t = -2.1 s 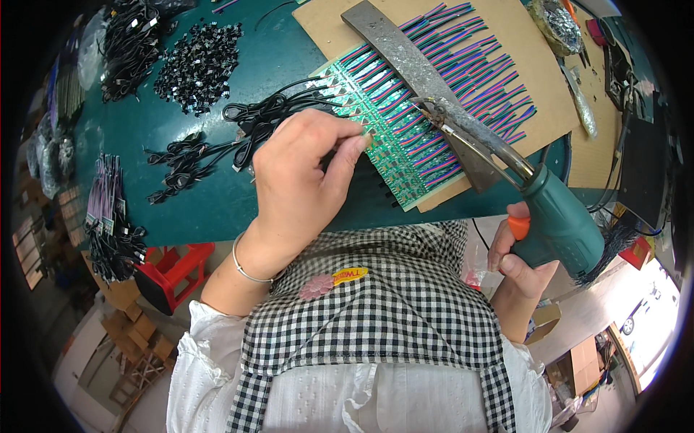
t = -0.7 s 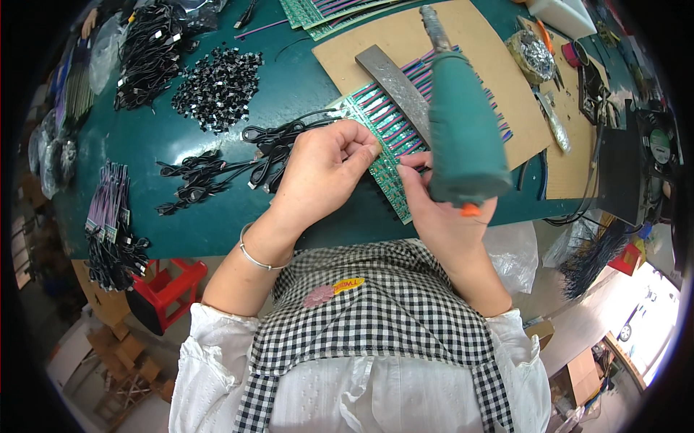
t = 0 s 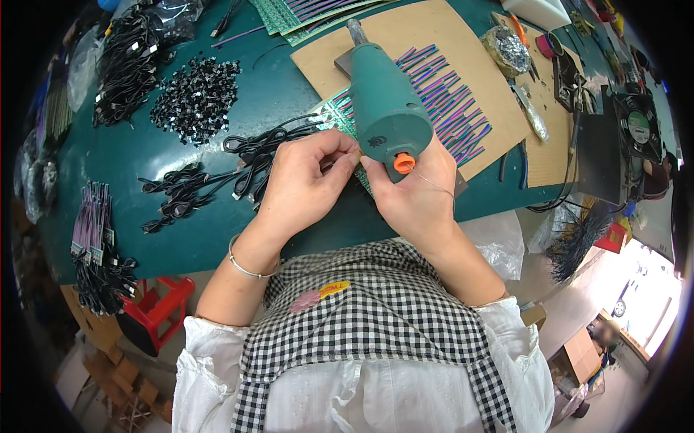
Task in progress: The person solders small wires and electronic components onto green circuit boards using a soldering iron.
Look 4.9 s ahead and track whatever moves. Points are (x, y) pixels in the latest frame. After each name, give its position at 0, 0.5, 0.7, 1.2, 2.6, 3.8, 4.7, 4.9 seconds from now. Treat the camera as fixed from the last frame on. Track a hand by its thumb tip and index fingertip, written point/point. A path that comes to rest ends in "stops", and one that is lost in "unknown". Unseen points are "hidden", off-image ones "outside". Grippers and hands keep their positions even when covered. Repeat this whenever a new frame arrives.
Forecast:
green soldering gun: (382, 95) (374, 104) (362, 116) (504, 166) (506, 215) (542, 201) (491, 219) (488, 220)
bundled black USB cable: (258, 184) (263, 188) (263, 189) (268, 194) (263, 188) (259, 190) (267, 194) (268, 197)
left hand: (355, 155)/(353, 152) (362, 165)/(361, 156) (359, 169)/(357, 160) (357, 165)/(357, 158) (353, 166)/(349, 164) stops
right hand: (375, 160)/(392, 106) (380, 167)/(388, 111) (382, 165)/(381, 114) (439, 212)/(463, 165) (480, 260)/(481, 217) (512, 246)/(515, 194) (465, 264)/(474, 225) (463, 263)/(472, 226)

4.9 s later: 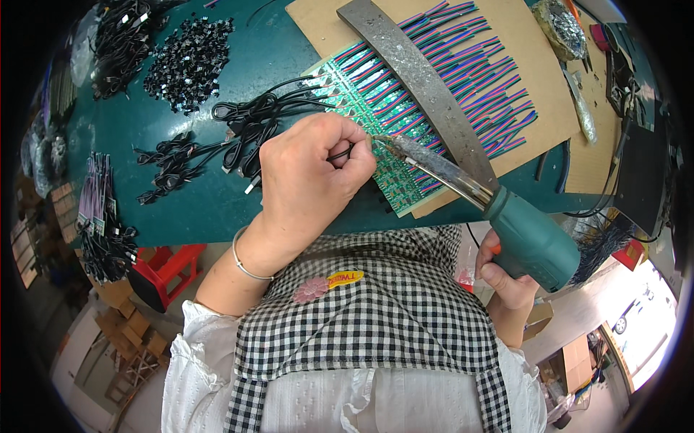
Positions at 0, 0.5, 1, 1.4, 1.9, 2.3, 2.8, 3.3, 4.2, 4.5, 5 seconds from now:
green soldering gun: (516, 225) (525, 225) (534, 225) (565, 216) (648, 176) (632, 174) (615, 190) (610, 192) (617, 203) (613, 185) (602, 195)
bundled black USB cable: (255, 175) (255, 174) (255, 176) (257, 172) (248, 176) (251, 170) (252, 170) (248, 161) (283, 175) stops
bundled black USB cable: (169, 175) (169, 175) (169, 175) (169, 175) (169, 175) (169, 175) (169, 175) (169, 175) (169, 175) (180, 179) (158, 158)
left hand: (358, 143)/(354, 143) (358, 142)/(355, 143) (358, 140)/(353, 144) (361, 139)/(358, 141) (345, 145)/(343, 145) (361, 145)/(359, 140) (357, 150)/(359, 142) (349, 139)/(360, 135) (218, 171)/(211, 161) (181, 177)/(174, 169) (153, 123)/(144, 118)
right hand: (479, 271)/(497, 228) (486, 273)/(503, 221) (494, 272)/(504, 221) (519, 266)/(533, 200) (619, 181)/(623, 139) (590, 197)/(600, 150) (567, 221)/(581, 166) (562, 223)/(577, 169) (566, 233)/(587, 179) (557, 221)/(578, 161) (539, 236)/(563, 170)

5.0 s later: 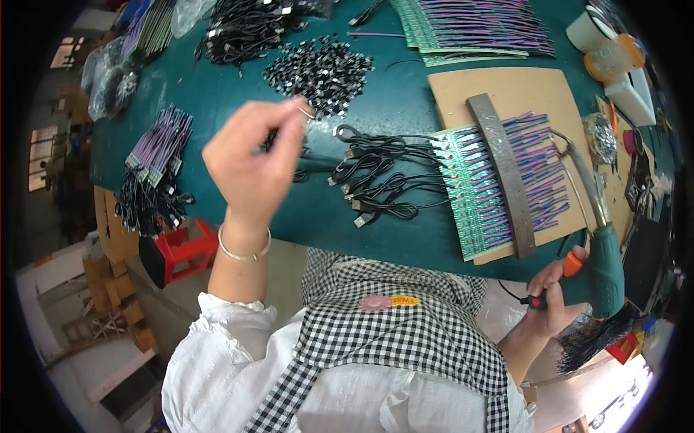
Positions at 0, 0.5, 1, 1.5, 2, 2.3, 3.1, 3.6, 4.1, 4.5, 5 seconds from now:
green soldering gun: (603, 258) (507, 227) (541, 213) (538, 213) (566, 233) (569, 274) (548, 288) (541, 283) (555, 287) (556, 289) (552, 293)
bundled black USB cable: (276, 143) (453, 250) (438, 261) (425, 245) (420, 213) (425, 206) (425, 197) (427, 196) stops
left hand: (303, 112)/(299, 104) (463, 251)/(473, 243) (463, 268)/(466, 265) (458, 253)/(457, 253) (451, 215)/(447, 215) (445, 204)/(443, 207) (444, 198)/(439, 199) stops
right hand: (556, 283)/(578, 241) (461, 265)/(475, 232) (487, 266)/(512, 217) (478, 268)/(512, 217) (499, 263)/(533, 227) (535, 308)/(548, 263) (509, 321)/(529, 285) (504, 314)/(527, 279) (522, 318)/(537, 280) (524, 319)/(540, 281) (518, 324)/(537, 286)

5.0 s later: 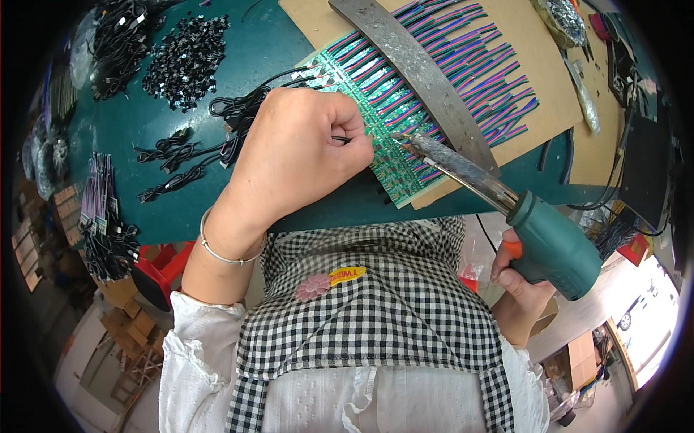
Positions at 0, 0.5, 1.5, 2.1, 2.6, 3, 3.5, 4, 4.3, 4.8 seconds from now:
green soldering gun: (542, 231) (524, 226) (562, 220) (576, 225) (570, 204) (558, 188) (509, 144) (523, 143) (545, 149) (556, 223)
bundled black USB cable: (339, 139) (343, 140) (353, 145) (316, 162) (283, 178) (283, 178) (283, 178) (283, 178) (283, 178) hidden
bundled black USB cable: (186, 178) (186, 178) (186, 178) (186, 178) (200, 167) (240, 186) (387, 227) (370, 232) (339, 212) (336, 159)
left hand: (359, 136)/(345, 141) (354, 136)/(347, 139) (358, 136)/(350, 140) (343, 157)/(340, 152) (210, 157)/(206, 152) (274, 161)/(277, 164) (402, 226)/(405, 219) (414, 233)/(410, 227) (387, 215)/(383, 216) (358, 151)/(352, 154)
right hand: (501, 278)/(520, 222) (485, 269)/(505, 228) (516, 269)/(532, 208) (524, 274)/(541, 208) (520, 262)/(534, 191) (494, 248)/(521, 176) (422, 217)/(472, 147) (438, 224)/(468, 148) (463, 211)/(495, 147) (511, 277)/(524, 212)

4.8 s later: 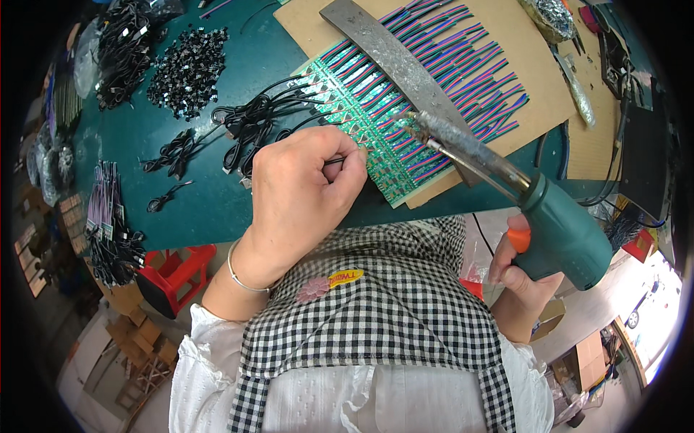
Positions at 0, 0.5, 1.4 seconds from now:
green soldering gun: (553, 216) (533, 224) (545, 218)
right hand: (509, 272)/(522, 209) (492, 279)/(510, 228) (501, 271)/(515, 228)

